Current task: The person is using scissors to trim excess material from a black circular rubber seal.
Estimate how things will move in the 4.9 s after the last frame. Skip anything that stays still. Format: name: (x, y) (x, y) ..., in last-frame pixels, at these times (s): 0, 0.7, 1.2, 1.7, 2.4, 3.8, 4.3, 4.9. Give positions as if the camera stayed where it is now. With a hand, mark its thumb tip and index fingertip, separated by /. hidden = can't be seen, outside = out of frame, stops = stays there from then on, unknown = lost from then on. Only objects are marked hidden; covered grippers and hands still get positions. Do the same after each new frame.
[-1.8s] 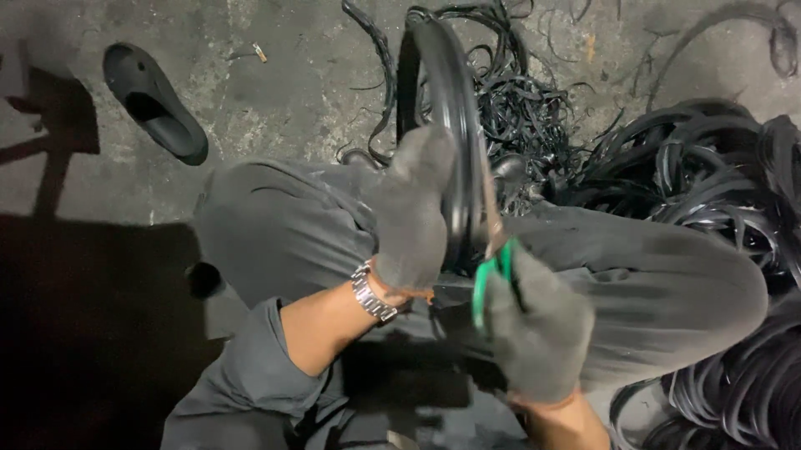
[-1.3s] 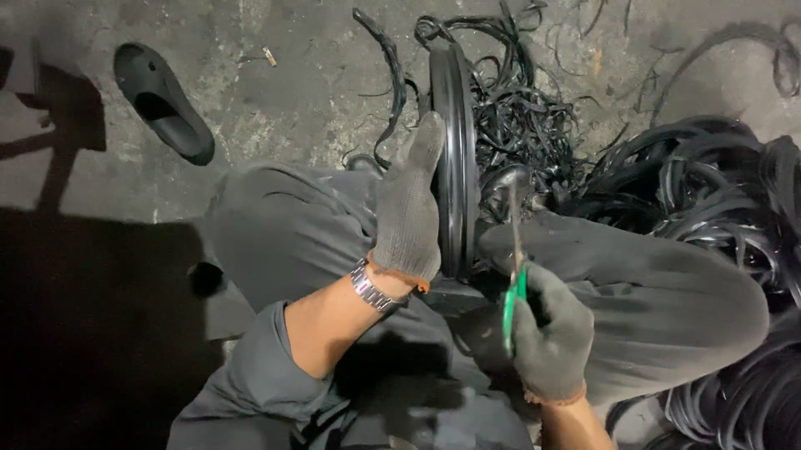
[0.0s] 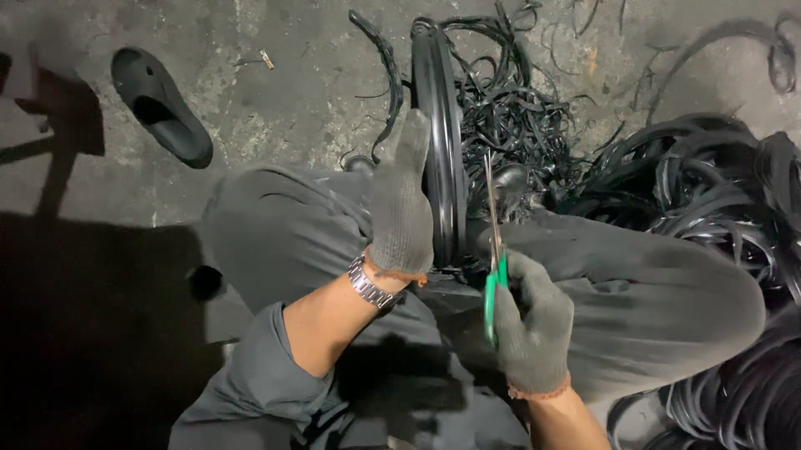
black circular rubber seal: (442, 144) (425, 142) (444, 143) (438, 144) (426, 137) (435, 146) (433, 145) (423, 145)
green-handled scissors: (497, 252) (474, 274) (486, 254) (489, 271) (471, 266) (483, 270) (476, 274) (467, 270)
left hand: (421, 153)/(423, 120) (392, 121)/(425, 113) (423, 136)/(445, 130) (411, 122)/(442, 118) (402, 125)/(421, 105) (405, 114)/(431, 111) (401, 114)/(443, 127) (391, 108)/(435, 126)
right hand: (497, 282)/(502, 252) (473, 303)/(491, 273) (486, 288)/(501, 256) (487, 299)/(504, 274) (469, 300)/(486, 269) (487, 302)/(489, 270) (474, 306)/(490, 278) (466, 305)/(485, 272)

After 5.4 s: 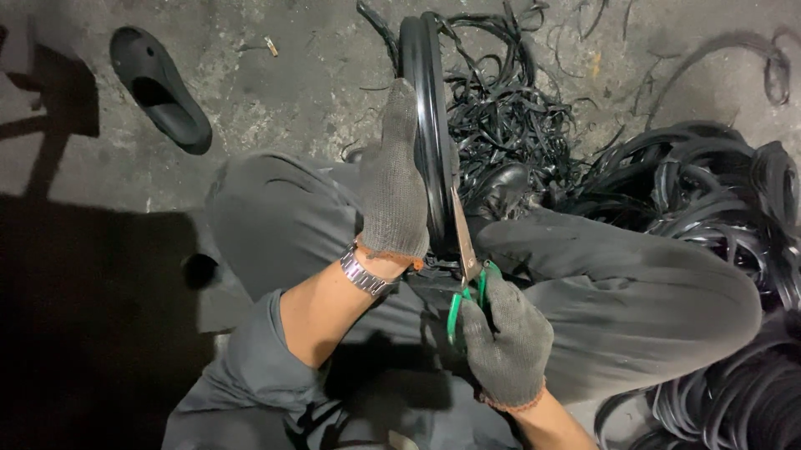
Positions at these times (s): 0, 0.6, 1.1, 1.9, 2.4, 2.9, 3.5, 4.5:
black circular rubber seal: (431, 135) (437, 131) (464, 154) (442, 145) (438, 136) (442, 133) (466, 153) (447, 141)
green-handled scissors: (468, 265) (473, 248) (544, 219) (478, 275) (474, 261) (475, 252) (531, 233) (483, 258)
left hand: (402, 109)/(443, 133) (407, 112)/(444, 122) (440, 123)/(470, 120) (417, 117)/(429, 101) (407, 110)/(434, 102) (425, 116)/(453, 115) (439, 126)/(455, 114) (421, 109)/(443, 107)
right hand: (467, 300)/(486, 268) (468, 286)/(489, 254) (538, 248)/(529, 230) (474, 307)/(492, 277) (471, 298)/(491, 266) (474, 289)/(493, 254) (527, 269)/(531, 246) (478, 293)/(497, 263)

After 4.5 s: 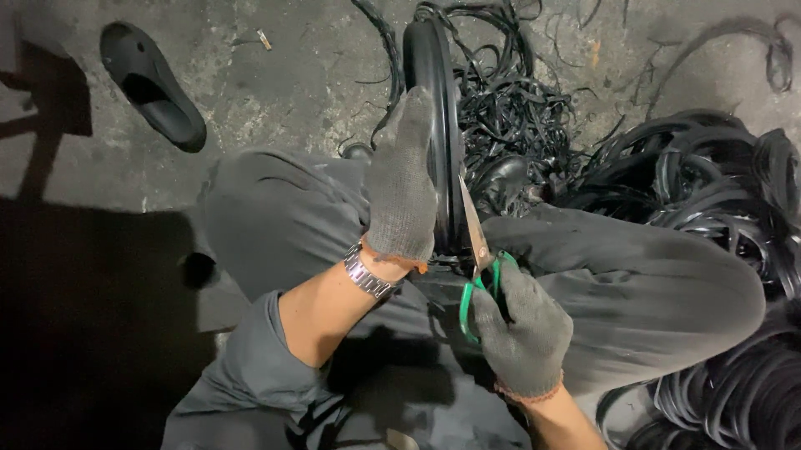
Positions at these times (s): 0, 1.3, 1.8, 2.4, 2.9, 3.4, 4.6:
black circular rubber seal: (442, 135) (427, 134) (446, 135) (440, 126) (434, 133) (427, 123) (428, 121)
green-handled scissors: (481, 254) (470, 263) (480, 245) (503, 257) (479, 264) (472, 260) (469, 243)
left hand: (415, 103)/(438, 100) (408, 117)/(430, 108) (422, 114)/(451, 109) (410, 125)/(415, 92) (407, 111)/(435, 98) (410, 141)/(406, 85) (408, 145)/(405, 88)
right hand: (475, 289)/(494, 258) (468, 300)/(490, 266) (478, 281)/(497, 248) (504, 286)/(515, 255) (474, 296)/(493, 266) (469, 298)/(492, 265) (468, 280)/(486, 246)

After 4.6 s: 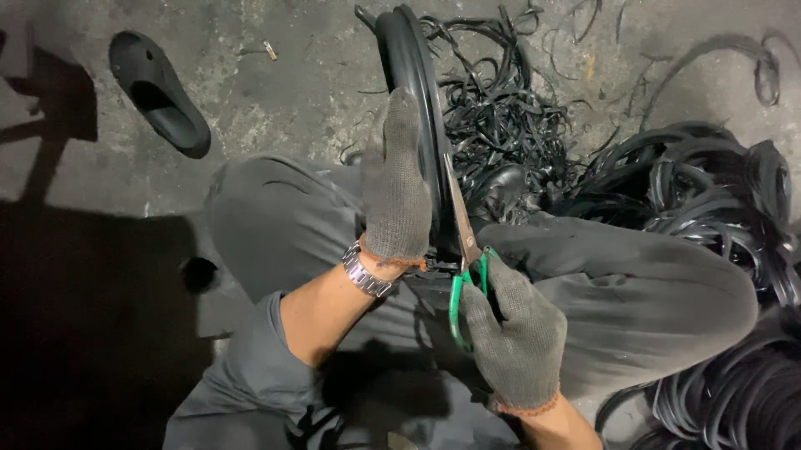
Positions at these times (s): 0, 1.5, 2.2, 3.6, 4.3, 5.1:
black circular rubber seal: (428, 130) (433, 145) (436, 144) (458, 147) (442, 147) (435, 143)
green-handled scissors: (468, 249) (475, 275) (478, 274) (522, 199) (480, 275) (469, 263)
left hand: (408, 153)/(405, 98) (408, 113)/(434, 105) (406, 118)/(432, 109) (438, 144)/(446, 129) (417, 119)/(447, 126) (413, 126)/(439, 120)
right hand: (466, 285)/(485, 252) (473, 308)/(489, 274) (477, 307)/(494, 277) (518, 233)/(517, 211) (481, 307)/(497, 280) (464, 301)/(487, 268)

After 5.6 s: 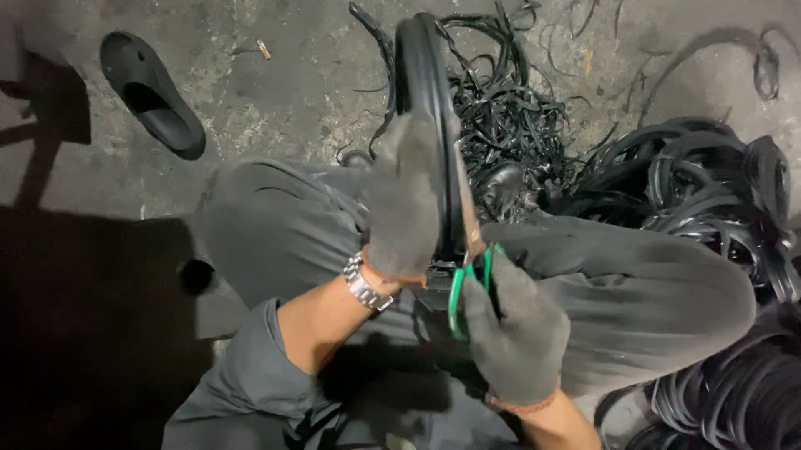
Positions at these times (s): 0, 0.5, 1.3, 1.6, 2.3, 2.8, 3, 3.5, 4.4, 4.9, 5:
black circular rubber seal: (441, 135) (453, 157) (425, 143) (420, 141) (448, 149) (431, 145) (427, 145) (420, 140) (423, 140) (430, 142) (442, 145)
green-handled scissors: (473, 243) (518, 233) (467, 274) (463, 269) (489, 257) (472, 277) (468, 274) (462, 267) (465, 262) (469, 253) (478, 244)
left hand: (420, 126)/(448, 134) (424, 139)/(432, 118) (397, 115)/(432, 133) (389, 117)/(425, 137) (420, 123)/(439, 111) (400, 113)/(425, 106) (395, 117)/(414, 102) (395, 112)/(421, 104) (395, 118)/(424, 116) (406, 120)/(418, 106) (426, 130)/(443, 126)
right hand: (473, 279)/(490, 246) (518, 263)/(514, 245) (468, 309)/(482, 282) (464, 305)/(479, 275) (492, 283)/(493, 256) (471, 310)/(486, 281) (469, 309)/(486, 277) (462, 304)/(478, 272) (464, 298)/(480, 266) (472, 291)/(487, 262) (481, 279)/(492, 252)

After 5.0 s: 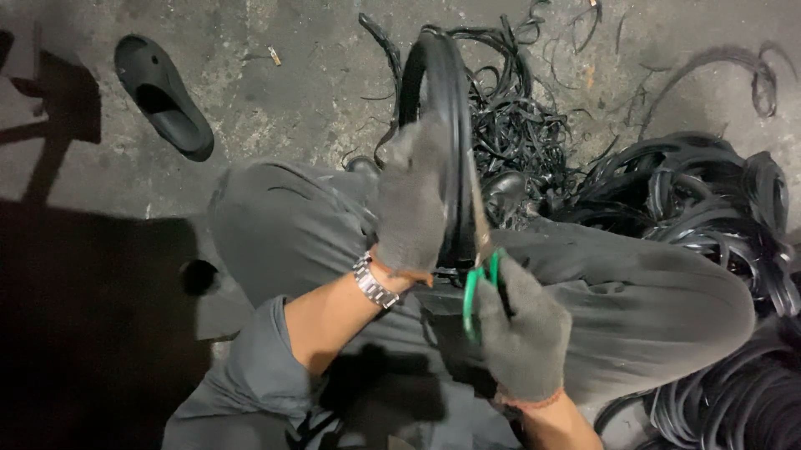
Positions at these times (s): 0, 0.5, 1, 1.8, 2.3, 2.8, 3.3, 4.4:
black circular rubber seal: (451, 148) (467, 168) (449, 154) (457, 157) (458, 157) (446, 144) (436, 138) (441, 139)
green-handled scissors: (483, 246) (514, 241) (479, 280) (490, 249) (505, 262) (480, 269) (470, 267) (474, 274)
left hand: (436, 132)/(452, 130) (442, 139)/(459, 131) (425, 126)/(441, 115) (443, 137)/(462, 139) (429, 136)/(437, 122) (422, 123)/(449, 133) (408, 118)/(432, 111) (417, 127)/(436, 121)
right hand: (486, 281)/(496, 255) (515, 268)/(516, 247) (479, 315)/(494, 287) (487, 282)/(501, 255) (503, 291)/(514, 264) (477, 303)/(492, 273) stops

